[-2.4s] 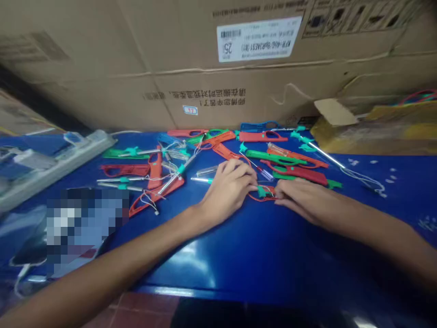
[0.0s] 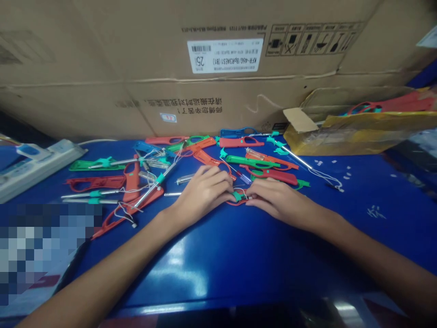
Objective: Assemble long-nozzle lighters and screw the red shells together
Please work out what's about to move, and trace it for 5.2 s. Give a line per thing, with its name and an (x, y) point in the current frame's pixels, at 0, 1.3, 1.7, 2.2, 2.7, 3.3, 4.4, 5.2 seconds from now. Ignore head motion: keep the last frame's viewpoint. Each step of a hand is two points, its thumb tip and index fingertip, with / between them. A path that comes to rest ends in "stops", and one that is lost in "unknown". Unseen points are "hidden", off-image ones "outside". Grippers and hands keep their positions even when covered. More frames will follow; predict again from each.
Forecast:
left hand: (237, 198)/(231, 194) (238, 192)/(236, 193) (235, 197)/(241, 192) (229, 200)/(229, 189) (233, 191)/(229, 191) (233, 188)/(230, 190) (231, 196)/(231, 186) (226, 191)/(224, 191)
right hand: (248, 202)/(247, 201) (249, 201)/(250, 202) (249, 202)/(249, 202) (250, 202)/(247, 199) (249, 203)/(251, 202) (249, 202)/(252, 202) (251, 201)/(236, 194) (255, 197)/(244, 181)

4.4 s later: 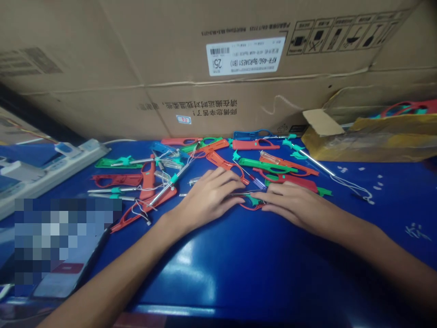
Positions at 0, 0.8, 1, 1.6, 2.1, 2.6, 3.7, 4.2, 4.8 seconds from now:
left hand: (244, 201)/(244, 191) (238, 195)/(236, 195) (238, 195)/(236, 195) (237, 196)/(246, 190) (238, 195)/(244, 193) (238, 194)/(244, 194) (240, 197)/(247, 194) stops
right hand: (265, 208)/(249, 199) (270, 203)/(258, 186) (267, 202)/(259, 186) (263, 205)/(258, 193) (264, 204)/(260, 200) (264, 202)/(260, 198) (265, 198)/(257, 194) (262, 204)/(261, 195) (265, 205)/(265, 200)

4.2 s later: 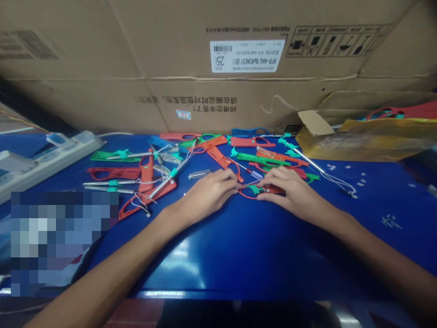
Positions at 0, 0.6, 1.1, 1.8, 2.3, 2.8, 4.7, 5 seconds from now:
red lighter shell with long metal nozzle: (252, 191) (252, 192) (255, 195) (263, 204) (261, 202) stops
small clear lighter gas tank: (199, 174) (199, 174) (199, 174) (199, 174) (199, 174) hidden (229, 218) (234, 237)
left hand: (239, 191)/(245, 190) (240, 193)/(246, 190) (242, 196)/(247, 194) (242, 203)/(253, 202) (240, 201)/(252, 199) (239, 185)/(233, 178) (224, 220)/(233, 206) (221, 247)/(235, 230)
right hand: (259, 198)/(258, 190) (262, 199)/(261, 195) (263, 195)/(265, 194) (263, 187)/(256, 188) stops

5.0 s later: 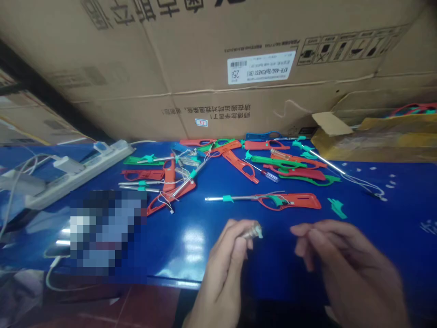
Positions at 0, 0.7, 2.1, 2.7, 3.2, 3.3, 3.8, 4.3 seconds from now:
small clear lighter gas tank: (251, 233) (258, 245) (263, 238) (261, 237) (262, 237) (262, 238) (266, 238) (269, 246)
left hand: (240, 240)/(252, 226) (259, 248)/(268, 239) (254, 247)/(273, 230) (251, 244)/(271, 227) (251, 246)/(270, 227) (251, 246)/(269, 226) (250, 249)/(269, 223) (252, 254)/(274, 232)
right hand: (312, 246)/(311, 239) (283, 244)/(282, 244) (275, 242)/(273, 237) (275, 242)/(276, 234) (274, 241)/(270, 236) (273, 240)/(270, 236) (274, 240)/(271, 235) (279, 247)/(279, 263)

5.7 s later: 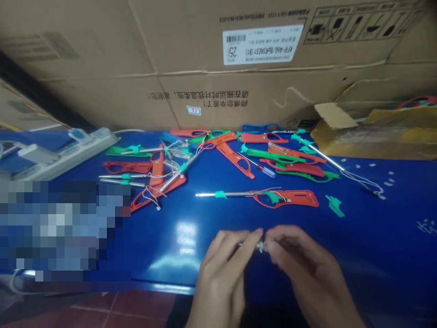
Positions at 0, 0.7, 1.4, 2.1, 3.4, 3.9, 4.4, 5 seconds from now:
small clear lighter gas tank: (257, 245) (254, 245) (250, 235) (238, 242) (241, 245) (244, 250) (251, 254) (255, 251)
left hand: (241, 257)/(264, 230) (250, 254)/(267, 230) (243, 238)/(251, 226) (253, 244)/(253, 233) (243, 238)/(255, 238) (251, 250)/(260, 244) (258, 253)/(266, 249) (260, 246)/(271, 247)
right hand: (268, 245)/(265, 240) (262, 247)/(262, 249) (272, 238)/(269, 236) (258, 249)/(256, 251) (261, 248)/(258, 249) (269, 244)/(263, 248) (275, 248)/(271, 252) (279, 250)/(275, 249)

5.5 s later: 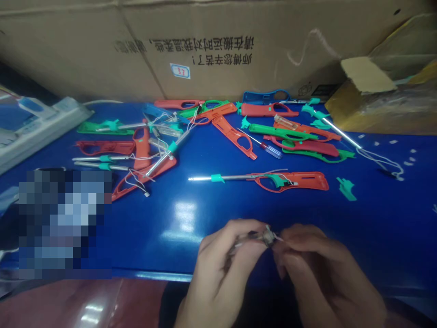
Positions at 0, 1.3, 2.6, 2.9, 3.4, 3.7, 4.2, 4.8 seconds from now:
red lighter shell with long metal nozzle: (274, 182) (274, 182) (260, 181) stops
small clear lighter gas tank: (254, 239) (340, 203) (294, 176) (292, 169) (286, 166) (287, 166) (284, 167) (283, 169)
left hand: (259, 237)/(270, 234) (302, 176)/(301, 166) (263, 169)/(261, 175) (266, 168)/(263, 172) (264, 164)/(264, 170) (263, 164)/(263, 170) (263, 164)/(264, 172) (262, 167)/(264, 175)
right hand: (286, 249)/(287, 250) (331, 205)/(321, 190) (288, 185)/(277, 173) (288, 177)/(281, 168) (283, 171)/(276, 165) (282, 172)/(275, 165) (285, 171)/(274, 166) (285, 173)/(273, 167)

